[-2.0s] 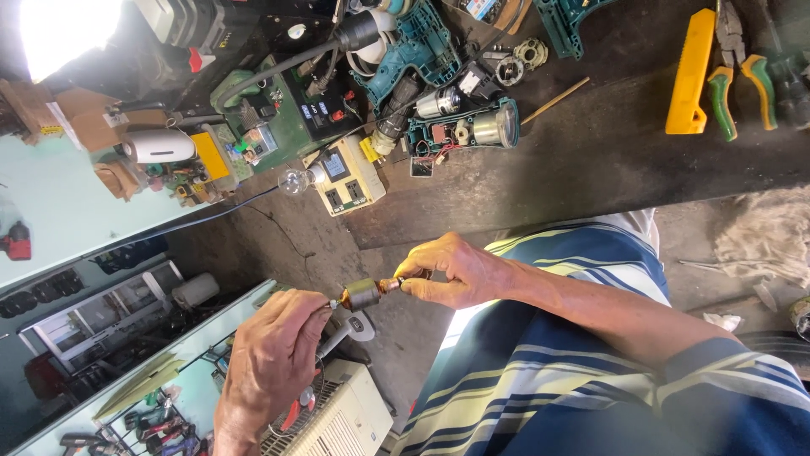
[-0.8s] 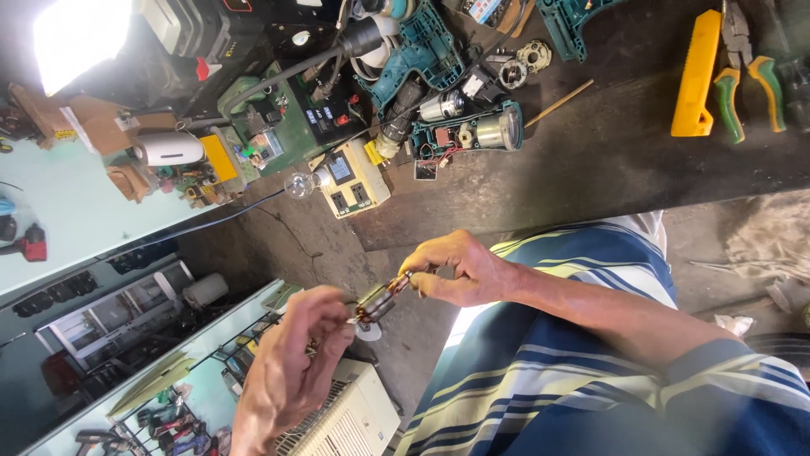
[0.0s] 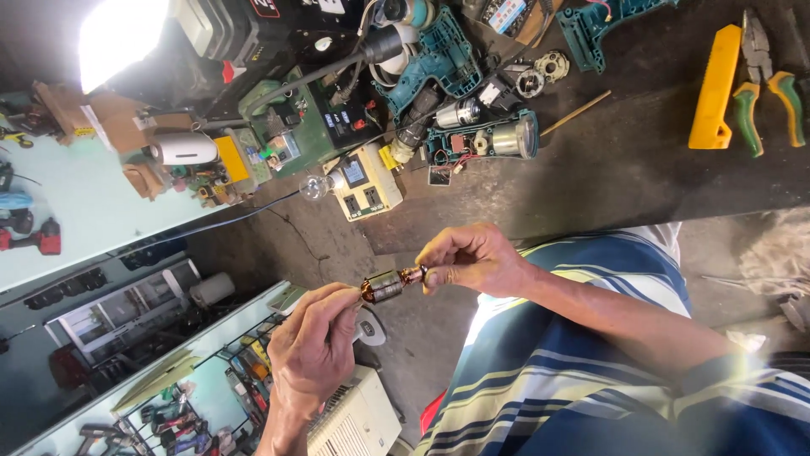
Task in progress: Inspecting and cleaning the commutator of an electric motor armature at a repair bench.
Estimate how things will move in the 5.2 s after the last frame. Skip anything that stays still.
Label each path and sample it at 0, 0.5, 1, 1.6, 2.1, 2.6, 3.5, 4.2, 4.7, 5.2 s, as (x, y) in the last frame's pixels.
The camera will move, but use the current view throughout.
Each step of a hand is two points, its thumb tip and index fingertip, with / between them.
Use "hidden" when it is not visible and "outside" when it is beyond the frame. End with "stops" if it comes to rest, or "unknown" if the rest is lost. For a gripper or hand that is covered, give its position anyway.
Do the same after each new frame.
copper-wound motor armature: (385, 285) (384, 290) (388, 299) (396, 237) (417, 240) (440, 243) (375, 287) (370, 287) (370, 300) (357, 298)
left hand: (351, 303)/(353, 293) (350, 306)/(351, 295) (355, 321)/(353, 312) (336, 277)/(337, 274) (486, 231)/(480, 201) (466, 236)/(469, 217) (414, 278)/(408, 257) (395, 282)/(400, 260) (398, 288)/(403, 270) (451, 247)/(486, 234)
right hand: (431, 284)/(421, 267) (430, 284)/(430, 278) (427, 293)/(437, 287) (441, 253)/(447, 259) (479, 242)/(482, 232) (413, 264)/(425, 280) (345, 307)/(335, 335) (350, 310)/(342, 329) (341, 329)/(334, 346) (373, 303)/(362, 317)

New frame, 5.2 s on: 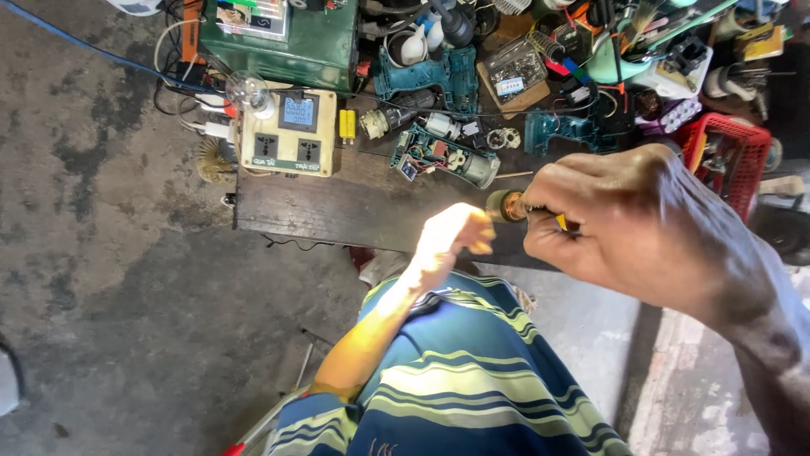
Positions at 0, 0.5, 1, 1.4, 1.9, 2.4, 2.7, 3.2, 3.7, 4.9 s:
copper-wound motor armature: (508, 205) (535, 184) (501, 177) (459, 171) (442, 184) (442, 199) (442, 201) (444, 207) (444, 210) (440, 203)
left hand: (467, 218)/(488, 220) (325, 296)/(329, 298) (321, 309)/(325, 317) (296, 304)/(302, 312) (358, 242)/(365, 238) (431, 211)/(436, 195) (432, 211)/(440, 203) (433, 215)/(443, 208) (433, 219)/(446, 213) (425, 216)/(426, 206)
right hand: (532, 214)/(551, 217) (565, 186)/(573, 182) (525, 186)/(538, 173) (486, 181)/(494, 173) (465, 199)/(476, 185) (460, 201)/(459, 196) (459, 199)/(449, 193) (459, 205)/(453, 198) (461, 206)/(457, 198) (477, 205)/(471, 188)

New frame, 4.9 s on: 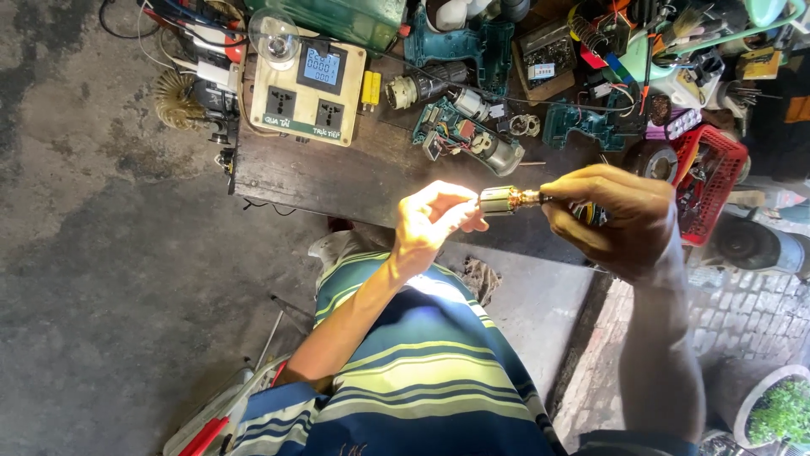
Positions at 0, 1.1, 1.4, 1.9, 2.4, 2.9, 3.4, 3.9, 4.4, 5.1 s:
copper-wound motor armature: (499, 200) (439, 238) (441, 240) (446, 244) (442, 245) (439, 246) stops
left hand: (475, 210)/(476, 199) (414, 239)/(416, 239) (416, 242)/(417, 245) (422, 245)/(424, 247) (419, 248)/(421, 238) (417, 251)/(418, 237) (415, 250)/(419, 241) (422, 248)/(426, 240) (421, 247)/(424, 233) (415, 243)/(418, 235)
right hand: (545, 208)/(545, 192) (465, 245)/(466, 234) (468, 246)/(468, 238) (474, 247)/(472, 243) (472, 251)/(472, 244) (471, 252)/(472, 244) (471, 249)/(469, 245) (470, 248)/(472, 240) stops

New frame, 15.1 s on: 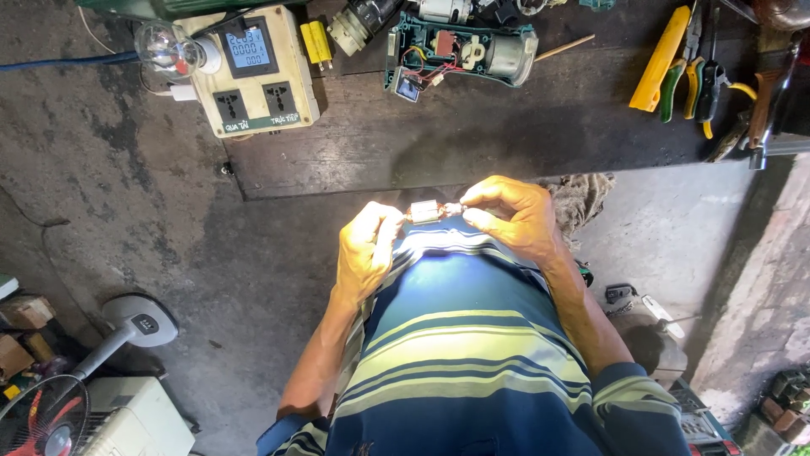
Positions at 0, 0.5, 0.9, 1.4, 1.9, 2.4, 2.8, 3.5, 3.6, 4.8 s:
left hand: (395, 217)/(403, 225) (394, 221)/(400, 219) (400, 225)/(403, 218) (400, 230)/(403, 219) (400, 233)/(405, 223) (400, 230)/(404, 222) (400, 226)/(407, 228) (397, 227)/(399, 208) (399, 227)/(403, 214) (409, 222)/(413, 212)

